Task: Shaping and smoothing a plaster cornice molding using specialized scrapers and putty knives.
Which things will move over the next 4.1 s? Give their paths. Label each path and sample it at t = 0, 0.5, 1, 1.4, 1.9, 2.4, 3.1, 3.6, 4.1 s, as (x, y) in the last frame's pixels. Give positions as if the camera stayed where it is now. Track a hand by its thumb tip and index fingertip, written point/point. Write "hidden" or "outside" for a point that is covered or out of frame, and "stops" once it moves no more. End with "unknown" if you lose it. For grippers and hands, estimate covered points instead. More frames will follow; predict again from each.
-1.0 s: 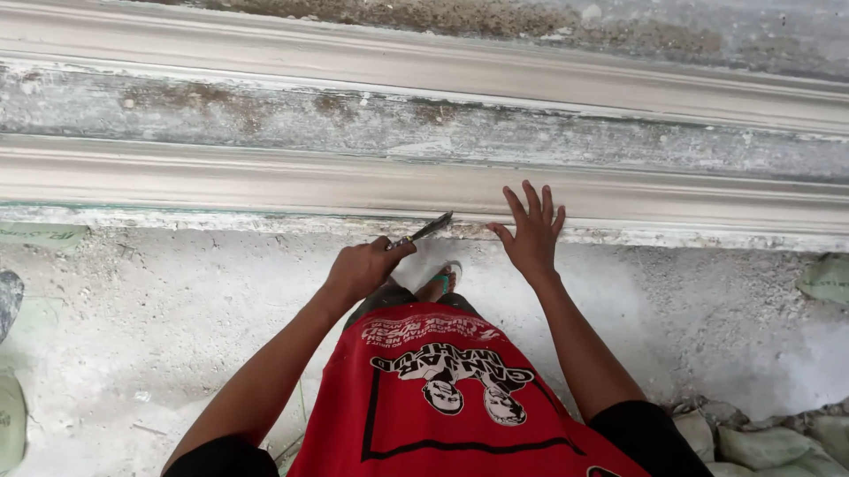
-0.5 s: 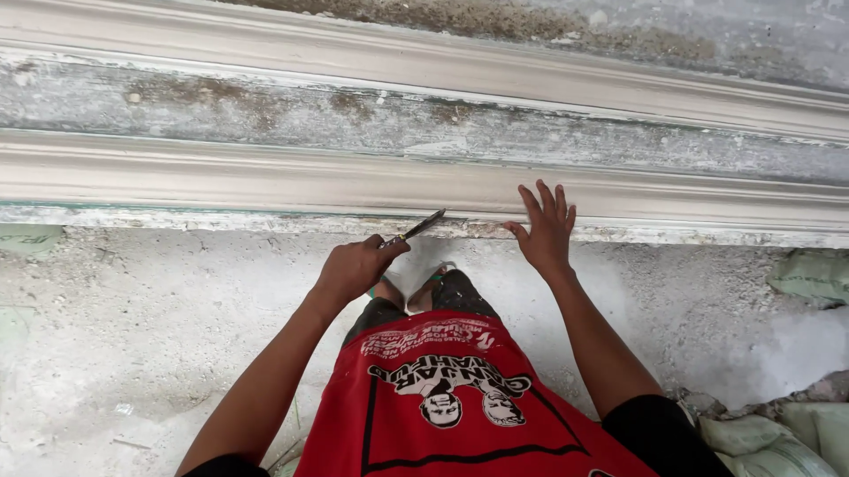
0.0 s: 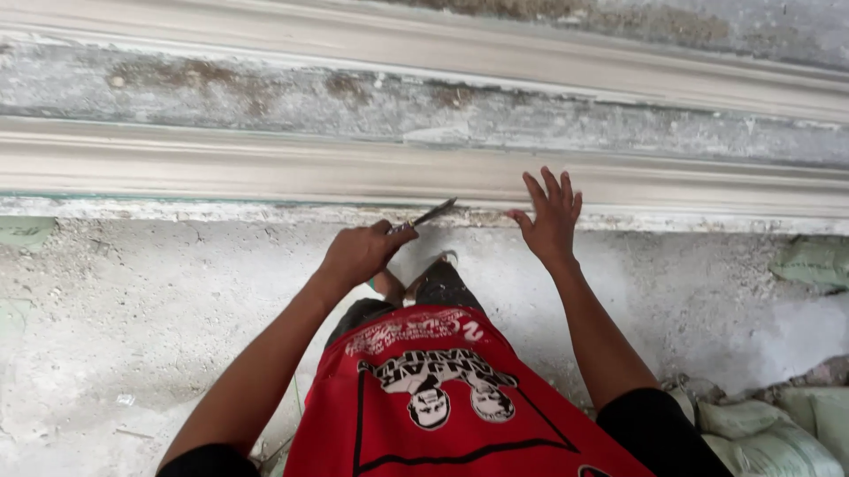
narrow metal scraper knife: (426, 217) (435, 220) (449, 220) (473, 220) (480, 222) (439, 225) (469, 230) stops
left hand: (395, 249)/(414, 233) (408, 248)/(425, 235) (415, 261)/(434, 238) (444, 254)/(458, 238) (446, 255)/(468, 237) (406, 278)/(428, 240) (441, 260)/(460, 244) (451, 259)/(468, 246) (440, 251)/(455, 240)
right hand: (509, 214)/(527, 178) (510, 216)/(527, 180) (511, 216)/(528, 180) (514, 217)/(530, 182) (512, 218)/(528, 182) (565, 226)/(597, 186) stops

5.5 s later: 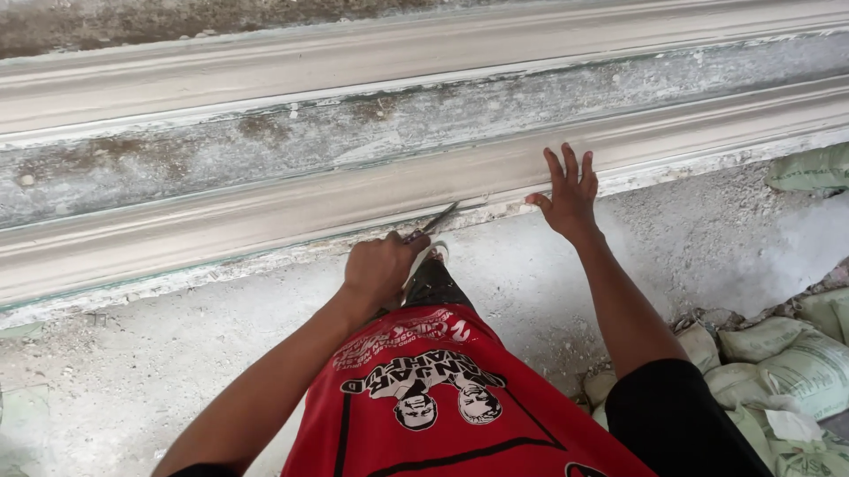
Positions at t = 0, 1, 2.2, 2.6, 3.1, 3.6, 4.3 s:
narrow metal scraper knife: (432, 223) (510, 212) (588, 198) (520, 208) (527, 210) (535, 205) (585, 200)
left hand: (408, 268)/(429, 240) (485, 238)/(500, 229) (570, 226)/(579, 214) (495, 238)/(504, 223) (512, 237)/(523, 223) (529, 241)/(530, 221) (574, 229)/(579, 216)
right hand: (523, 198)/(547, 153) (542, 203)/(561, 158) (629, 182)/(649, 144) (626, 182)/(648, 144) (632, 181)/(651, 144) (632, 180)/(652, 143) (685, 174)/(709, 137)

